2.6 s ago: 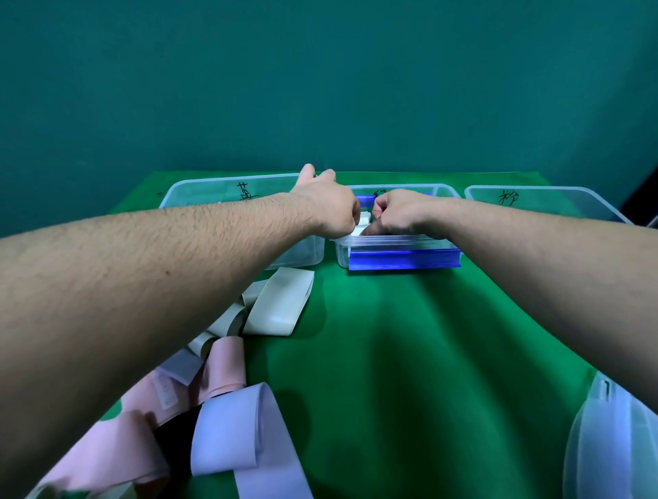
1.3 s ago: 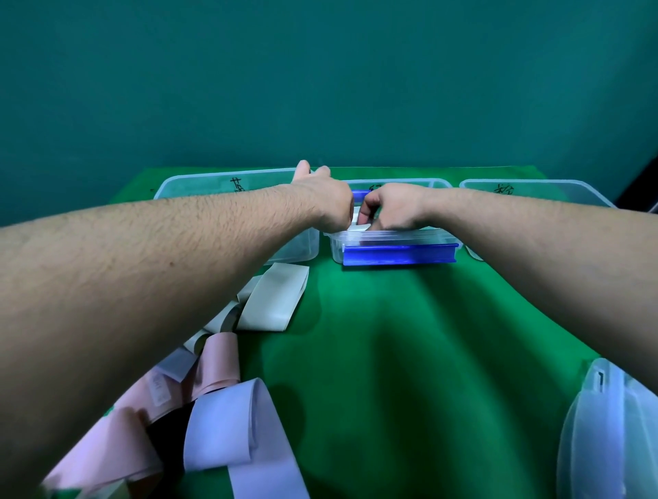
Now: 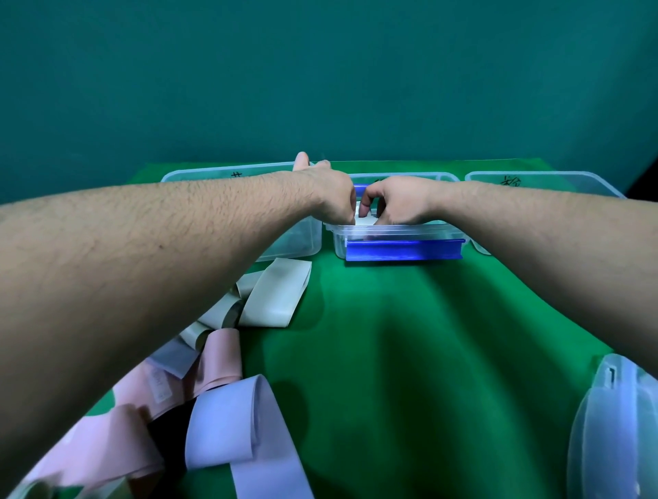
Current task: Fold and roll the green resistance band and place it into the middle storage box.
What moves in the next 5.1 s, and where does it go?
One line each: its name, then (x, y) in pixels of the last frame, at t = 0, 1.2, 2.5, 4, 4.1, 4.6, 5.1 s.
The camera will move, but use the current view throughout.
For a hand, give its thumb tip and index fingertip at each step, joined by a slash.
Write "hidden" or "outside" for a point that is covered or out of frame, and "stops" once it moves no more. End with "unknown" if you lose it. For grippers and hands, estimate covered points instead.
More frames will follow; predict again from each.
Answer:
left hand: (351, 213)/(346, 215) (343, 200)/(346, 214) (342, 199)/(340, 212) (337, 191)/(341, 195) (343, 187)/(347, 196) (312, 294)/(330, 291) outside
right hand: (372, 230)/(363, 216) (372, 234)/(367, 228) (368, 231)/(365, 217) (379, 215)/(399, 216) (388, 206)/(404, 211) (392, 302)/(407, 313) outside

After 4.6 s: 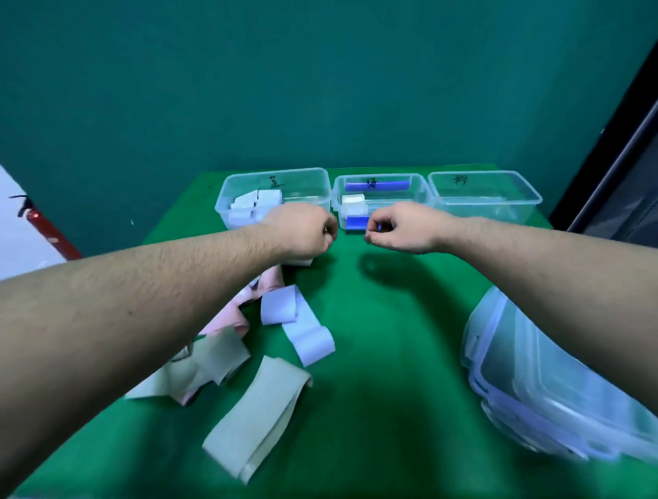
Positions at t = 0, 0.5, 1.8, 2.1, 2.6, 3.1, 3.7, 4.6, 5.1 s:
green resistance band: (257, 417) (257, 417) (389, 428) (386, 368) (383, 328) (379, 331) (382, 362) stops
left hand: (326, 233)/(335, 235) (268, 347)/(251, 334) (398, 337)/(409, 326) (393, 303)/(385, 296) (361, 286)/(355, 260) (420, 414)/(413, 394) (393, 435)/(396, 430) (395, 435)/(390, 420) (394, 424)/(391, 417)
right hand: (368, 236)/(375, 241) (319, 341)/(335, 335) (397, 310)/(400, 325) (399, 287)/(399, 296) (389, 284)/(384, 283) (416, 343)/(401, 343) (407, 438)/(402, 425) (403, 416)/(404, 417) (404, 421)/(398, 414)

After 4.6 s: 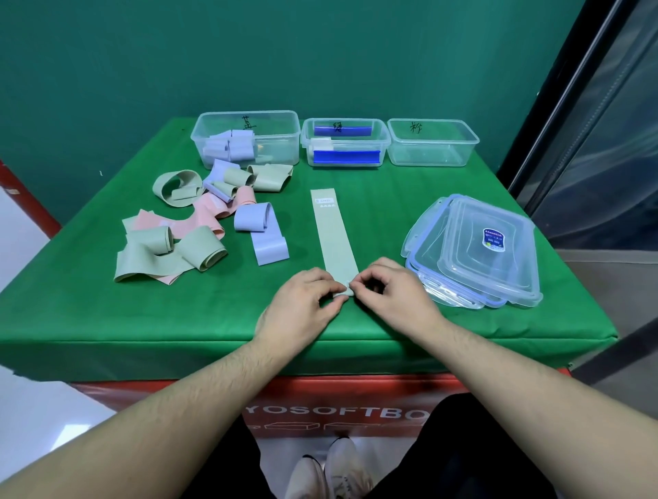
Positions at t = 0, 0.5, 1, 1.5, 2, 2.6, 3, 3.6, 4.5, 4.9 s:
green resistance band: (334, 243) (335, 240) (335, 240) (335, 241) (336, 242) (335, 241) (339, 245) (338, 244) (343, 256) (343, 254)
left hand: (344, 296)/(342, 288) (344, 286)/(342, 284) (340, 289)/(338, 278) (341, 286)/(338, 282) (341, 286)/(340, 281) (338, 287)/(339, 272) (336, 281)/(339, 271) (335, 281)/(339, 271) (337, 296)/(339, 284) (336, 291)/(340, 279)
right hand: (352, 285)/(353, 287) (353, 288)/(348, 282) (352, 286)/(350, 280) (355, 284)/(355, 280) (354, 284)/(353, 281) (353, 285)/(348, 269) (357, 280)/(351, 269) (356, 282)/(351, 267) (354, 296)/(354, 284) (352, 287)/(354, 278)

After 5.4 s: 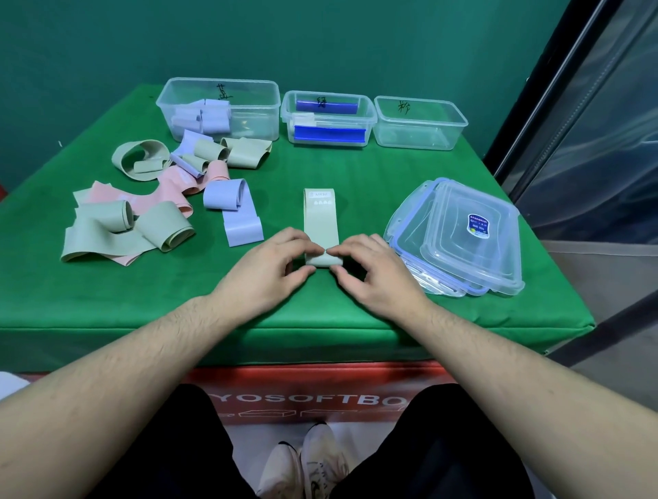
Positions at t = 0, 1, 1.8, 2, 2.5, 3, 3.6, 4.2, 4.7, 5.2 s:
green resistance band: (322, 230) (320, 249) (321, 246) (321, 245) (321, 241) (321, 266) (320, 272) (321, 266) (321, 264) (324, 289)
left hand: (313, 269)/(321, 252) (310, 283)/(312, 270) (313, 270)/(317, 259) (313, 266)/(317, 255) (312, 267)/(317, 250) (306, 293)/(311, 278) (307, 298)/(313, 281) (307, 288)/(315, 272) (311, 281)/(315, 261) (310, 308)/(315, 291)
right hand: (334, 266)/(329, 251) (339, 279)/(333, 264) (330, 269)/(329, 255) (331, 269)/(330, 258) (332, 268)/(329, 252) (335, 293)/(330, 273) (329, 299)/(329, 282) (326, 288)/(323, 275) (330, 286)/(324, 265) (337, 307)/(330, 289)

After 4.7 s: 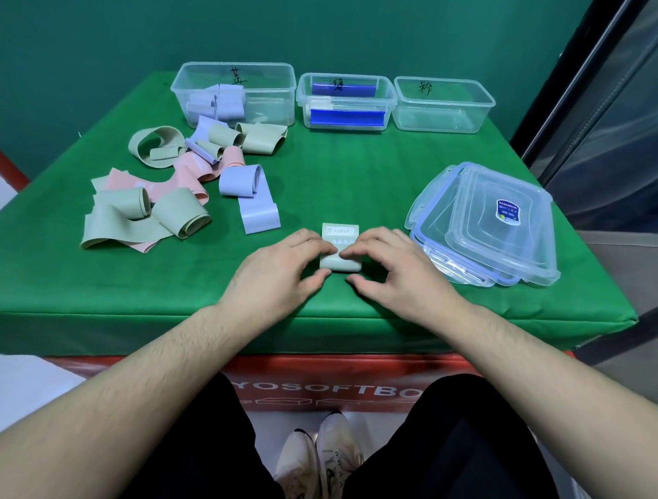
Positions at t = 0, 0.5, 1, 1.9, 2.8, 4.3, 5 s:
green resistance band: (340, 252) (344, 279) (344, 272) (344, 261) (349, 227) (317, 102) (336, 52)
left hand: (330, 270)/(334, 250) (330, 297)/(335, 280) (332, 290)/(336, 267) (330, 278)/(338, 254) (338, 228)/(341, 208) (314, 94)/(332, 110) (308, 50)/(315, 62)
right hand: (350, 276)/(343, 254) (358, 297)/(350, 279) (356, 289)/(350, 272) (355, 275)/(349, 250) (349, 235)/(351, 209) (306, 130)/(309, 87) (343, 66)/(355, 49)

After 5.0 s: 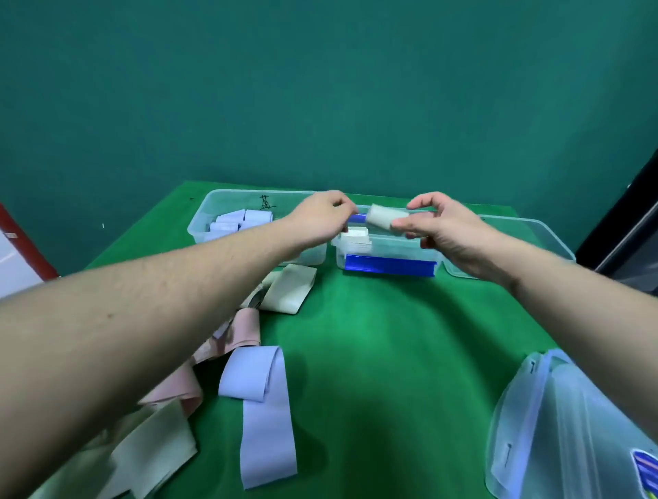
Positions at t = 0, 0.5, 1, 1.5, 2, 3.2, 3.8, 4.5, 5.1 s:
green resistance band: (387, 218) (367, 240) (356, 250) stops
green resistance band: (289, 288) (289, 288) (289, 288) (289, 288) (289, 288) (341, 296) outside (378, 432) (397, 430)
left hand: (349, 204)/(356, 215) (345, 226)/(359, 234) (348, 226)/(359, 240) (345, 226)/(358, 238) (347, 223)/(360, 235) (316, 293)/(335, 300) (368, 476)/(404, 447) (366, 392)/(368, 369) (417, 436)/(400, 410)
right hand: (393, 229)/(408, 209) (379, 243)/(393, 230) (368, 262)/(371, 262) (363, 263)/(365, 259) (378, 228)/(393, 231) (361, 340)/(354, 332) (403, 459)/(406, 485) (394, 391)/(384, 393) (400, 378)/(394, 374)

